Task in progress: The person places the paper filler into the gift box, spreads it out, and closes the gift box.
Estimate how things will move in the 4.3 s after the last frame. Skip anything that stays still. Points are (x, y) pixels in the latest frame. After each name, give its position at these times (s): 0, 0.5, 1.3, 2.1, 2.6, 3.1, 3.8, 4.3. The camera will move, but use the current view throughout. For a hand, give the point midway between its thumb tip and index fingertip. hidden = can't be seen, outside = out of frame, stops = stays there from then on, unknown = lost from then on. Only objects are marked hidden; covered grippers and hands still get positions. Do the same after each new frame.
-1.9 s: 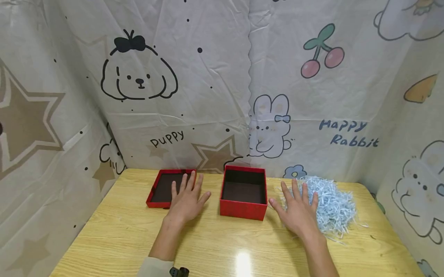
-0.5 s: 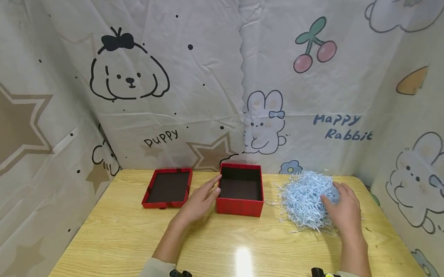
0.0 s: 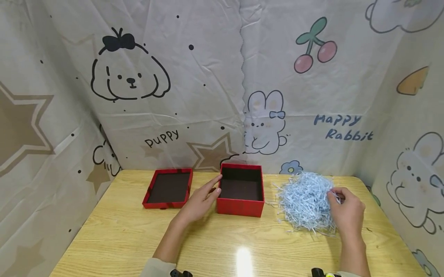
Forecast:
bunch of light blue shredded paper: (321, 194) (323, 191) (333, 182) (337, 160) (319, 142) (279, 139) (245, 161) (238, 177)
right hand: (327, 190) (336, 182) (349, 174) (355, 147) (333, 124) (291, 120) (254, 142) (244, 162)

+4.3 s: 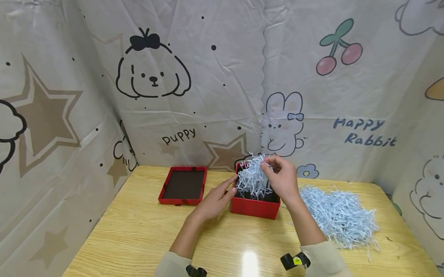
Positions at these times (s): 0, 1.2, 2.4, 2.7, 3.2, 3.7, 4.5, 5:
bunch of light blue shredded paper: (254, 178) (257, 191) stops
bunch of light blue shredded paper: hidden hidden hidden (347, 210) (356, 196) (360, 186) (352, 151) (330, 131)
right hand: (260, 162) (281, 175) (351, 201) (350, 205) (366, 195) (371, 187) (366, 152) (342, 130)

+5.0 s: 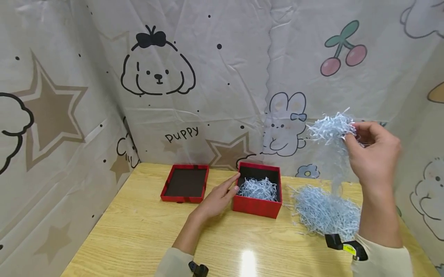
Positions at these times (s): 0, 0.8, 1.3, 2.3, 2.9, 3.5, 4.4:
bunch of light blue shredded paper: (332, 132) (276, 112) (262, 140) (252, 185) (259, 186) stops
right hand: (344, 131) (289, 108) (273, 134) (255, 182) (286, 181) (334, 188) (344, 202)

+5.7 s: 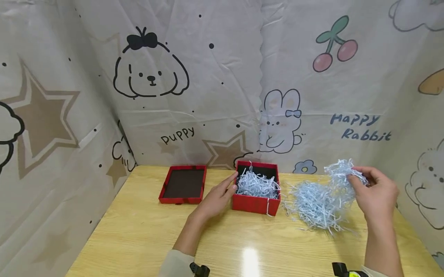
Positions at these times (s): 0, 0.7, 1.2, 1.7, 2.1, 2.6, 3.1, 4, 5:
bunch of light blue shredded paper: (343, 177) (328, 148) (297, 136) (266, 157) (253, 181) (249, 186) (248, 185) (257, 186) (257, 186)
right hand: (347, 171) (334, 138) (304, 127) (272, 147) (255, 171) (246, 184) (247, 180) (298, 178) (321, 188)

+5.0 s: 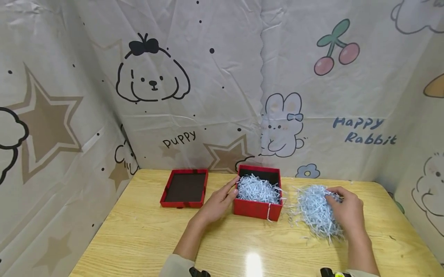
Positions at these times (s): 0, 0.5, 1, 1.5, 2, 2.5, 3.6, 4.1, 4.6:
bunch of light blue shredded paper: (319, 209) (321, 206) (322, 201) (321, 194) (320, 183) (304, 169) (256, 183) (250, 190) (249, 191)
right hand: (324, 192) (328, 187) (329, 182) (332, 176) (331, 166) (315, 150) (267, 162) (252, 179) (248, 183)

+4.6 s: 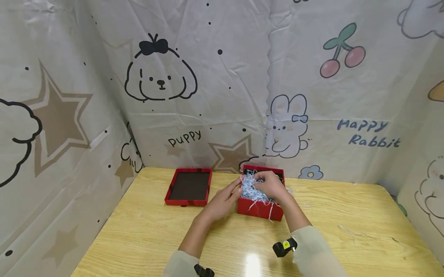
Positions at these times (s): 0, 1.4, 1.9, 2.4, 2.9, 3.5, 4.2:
bunch of light blue shredded paper: (254, 189) (253, 186) (254, 188) (260, 186) (257, 184) (255, 185) (263, 186)
right hand: (251, 183) (250, 185) (251, 181) (262, 173) (256, 185) (252, 183) (291, 174)

